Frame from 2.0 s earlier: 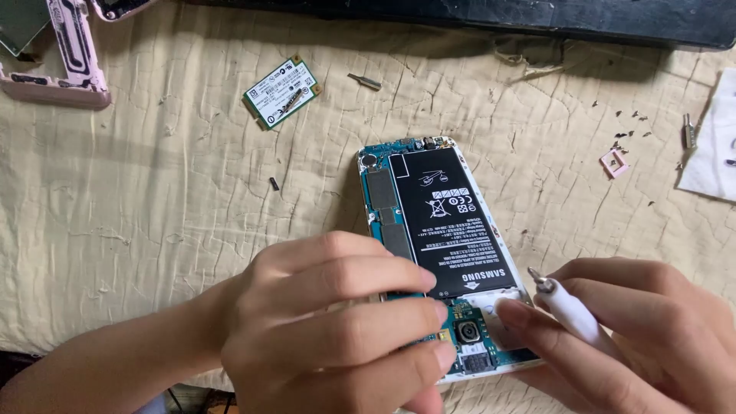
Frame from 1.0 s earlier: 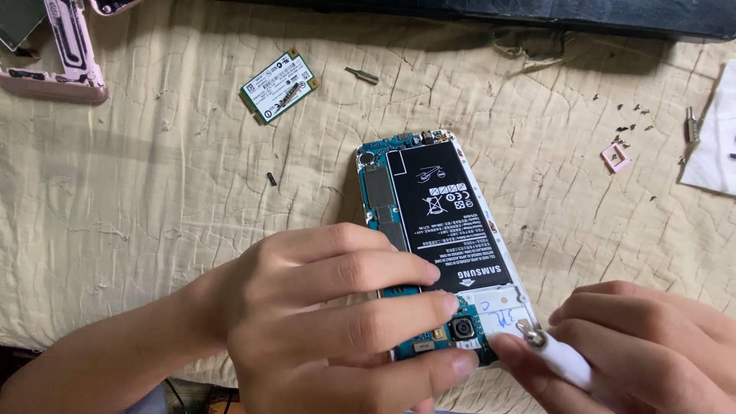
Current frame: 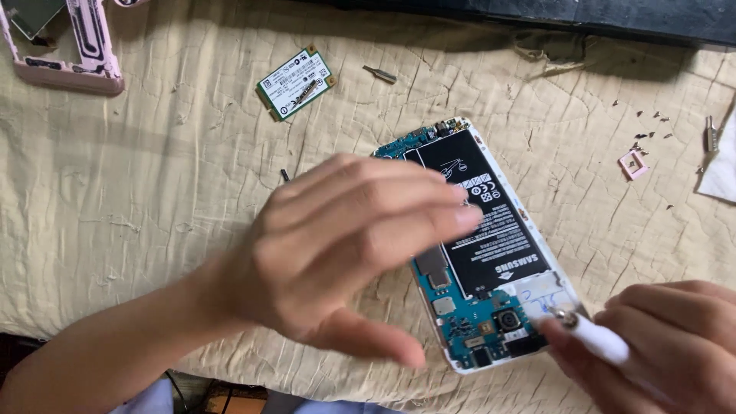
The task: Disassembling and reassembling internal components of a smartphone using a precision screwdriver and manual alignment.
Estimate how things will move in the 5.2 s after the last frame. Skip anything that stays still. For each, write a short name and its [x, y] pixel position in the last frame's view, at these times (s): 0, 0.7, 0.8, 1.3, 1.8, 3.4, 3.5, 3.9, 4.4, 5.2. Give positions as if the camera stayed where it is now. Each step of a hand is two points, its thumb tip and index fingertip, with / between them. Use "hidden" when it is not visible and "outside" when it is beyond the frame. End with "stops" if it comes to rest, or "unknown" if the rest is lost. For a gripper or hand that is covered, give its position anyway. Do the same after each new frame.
opened Samsung smartphone: [477, 241] [472, 171] [473, 172] [474, 168] [471, 184] [483, 191] [481, 189] [480, 191] [480, 190] [474, 192]
white precision screwdriver: [598, 339] [594, 204] [595, 204] [621, 156] [573, 163] hidden [703, 151] [720, 159] [716, 156] [590, 322]
tiny dark screw: hidden hidden hidden hidden hidden hidden hidden hidden [629, 137] [478, 259]
left hand: [420, 372]/[464, 226] [396, 185]/[443, 174] [398, 183]/[441, 169] [357, 150]/[400, 110] [352, 142]/[390, 111] [441, 241]/[433, 143] [441, 240]/[430, 142] [439, 241]/[429, 144] [437, 241]/[428, 143] [450, 267]/[439, 216]
right hand: [544, 323]/[576, 342] [583, 220]/[564, 215] [581, 225]/[567, 214] [544, 239]/[580, 167] [489, 254]/[539, 166] unknown

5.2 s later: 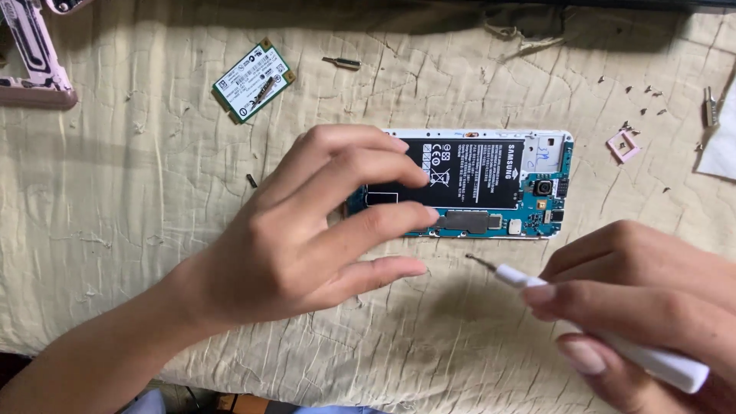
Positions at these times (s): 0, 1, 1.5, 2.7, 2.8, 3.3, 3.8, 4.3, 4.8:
white precision screwdriver: [592, 322] [509, 328] [577, 336] [538, 336] [528, 333] [540, 333] [511, 328] [505, 330] [503, 321]
tiny dark screw: [469, 255] [428, 286] [470, 281] hidden hidden [421, 275] [425, 284] [426, 290] [424, 282]
left hand: [438, 267]/[422, 213] [426, 269]/[405, 273] [427, 261]/[402, 273] [417, 262]/[410, 265] [419, 265]/[411, 267] [417, 269]/[420, 255] [424, 280]/[422, 267] [427, 285]/[425, 274] [425, 282]/[426, 263]
right hand: [572, 345]/[531, 291] [488, 348]/[463, 312] [561, 355]/[522, 307] [507, 357]/[485, 315] [502, 353]/[479, 316] [511, 346]/[485, 300] [499, 356]/[486, 323] [498, 363]/[483, 327] [501, 346]/[489, 313]

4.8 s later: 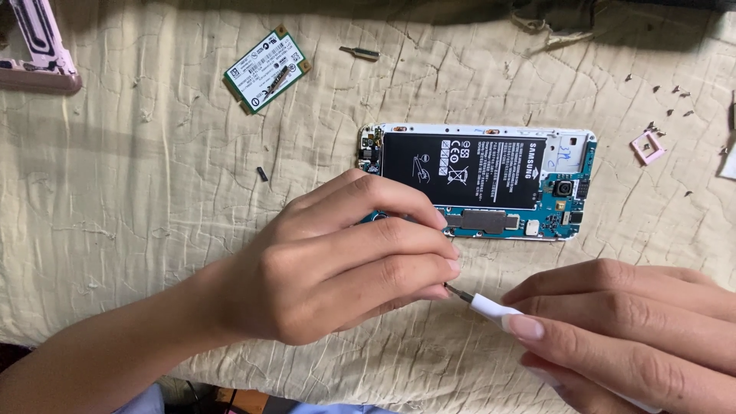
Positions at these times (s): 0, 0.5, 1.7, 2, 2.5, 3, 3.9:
white precision screwdriver: [524, 325] [527, 324] [514, 329] [513, 333] [506, 333] [503, 330] [507, 324]
left hand: [447, 285]/[448, 264] [438, 272]/[442, 265] [419, 277]/[405, 297] [417, 275]/[400, 303] [430, 275]/[412, 302] [434, 275]/[415, 300] [429, 284]/[413, 287]
right hand: [520, 351]/[511, 318] [524, 350]/[516, 315] [518, 372]/[505, 326] [513, 369]/[506, 331] [512, 368]/[500, 329] [506, 350]/[498, 322] [513, 346]/[500, 308]

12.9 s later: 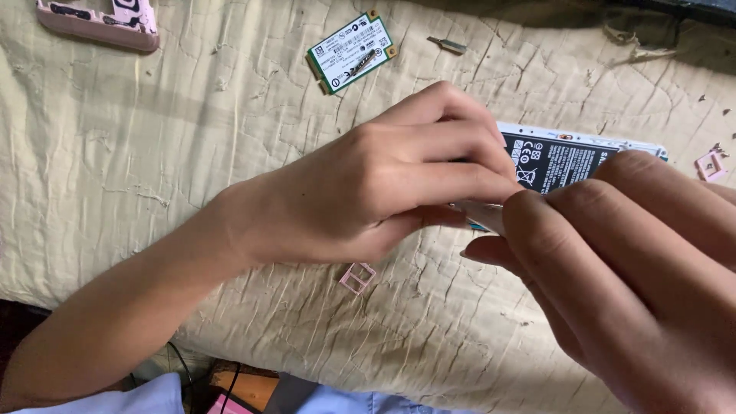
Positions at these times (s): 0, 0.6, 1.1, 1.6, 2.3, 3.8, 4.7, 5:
opened Samsung smartphone: [545, 179] [543, 184] [528, 192] [520, 206] [511, 216] [534, 194] stops
white precision screwdriver: hidden hidden hidden hidden hidden [611, 269] [549, 295] [546, 318]
tiny dark screw: hidden hidden hidden hidden hidden [487, 247] [498, 277] [488, 293]
left hand: [487, 211]/[517, 195] [475, 220]/[497, 220] [487, 248]/[459, 218] [475, 240]/[466, 214] [451, 289]/[482, 198] [471, 254]/[503, 174] [502, 264]/[466, 268] [507, 284]/[461, 276]

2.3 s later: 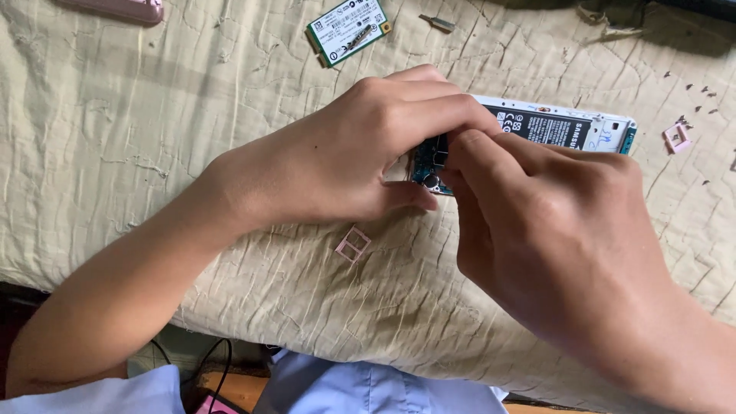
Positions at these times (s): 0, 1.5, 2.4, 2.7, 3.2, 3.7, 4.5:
opened Samsung smartphone: [520, 154] [534, 151] [533, 144] stops
white precision screwdriver: hidden [605, 224] [551, 244] [548, 265] [549, 270] [552, 274] [531, 264]
tiny dark screw: hidden [492, 203] [503, 228] [495, 243] [500, 247] hidden hidden
left hand: [468, 219]/[490, 147] [475, 216]/[508, 127] [509, 209]/[475, 216] [515, 225]/[472, 222] [513, 242]/[491, 222] [514, 236]/[475, 228] [511, 220]/[467, 232]
right hand: [472, 167]/[467, 180] [579, 229]/[566, 209] [552, 243]/[549, 227] [552, 269]/[555, 248] [557, 275]/[558, 254] [564, 284]/[562, 257] [535, 263]/[538, 254]

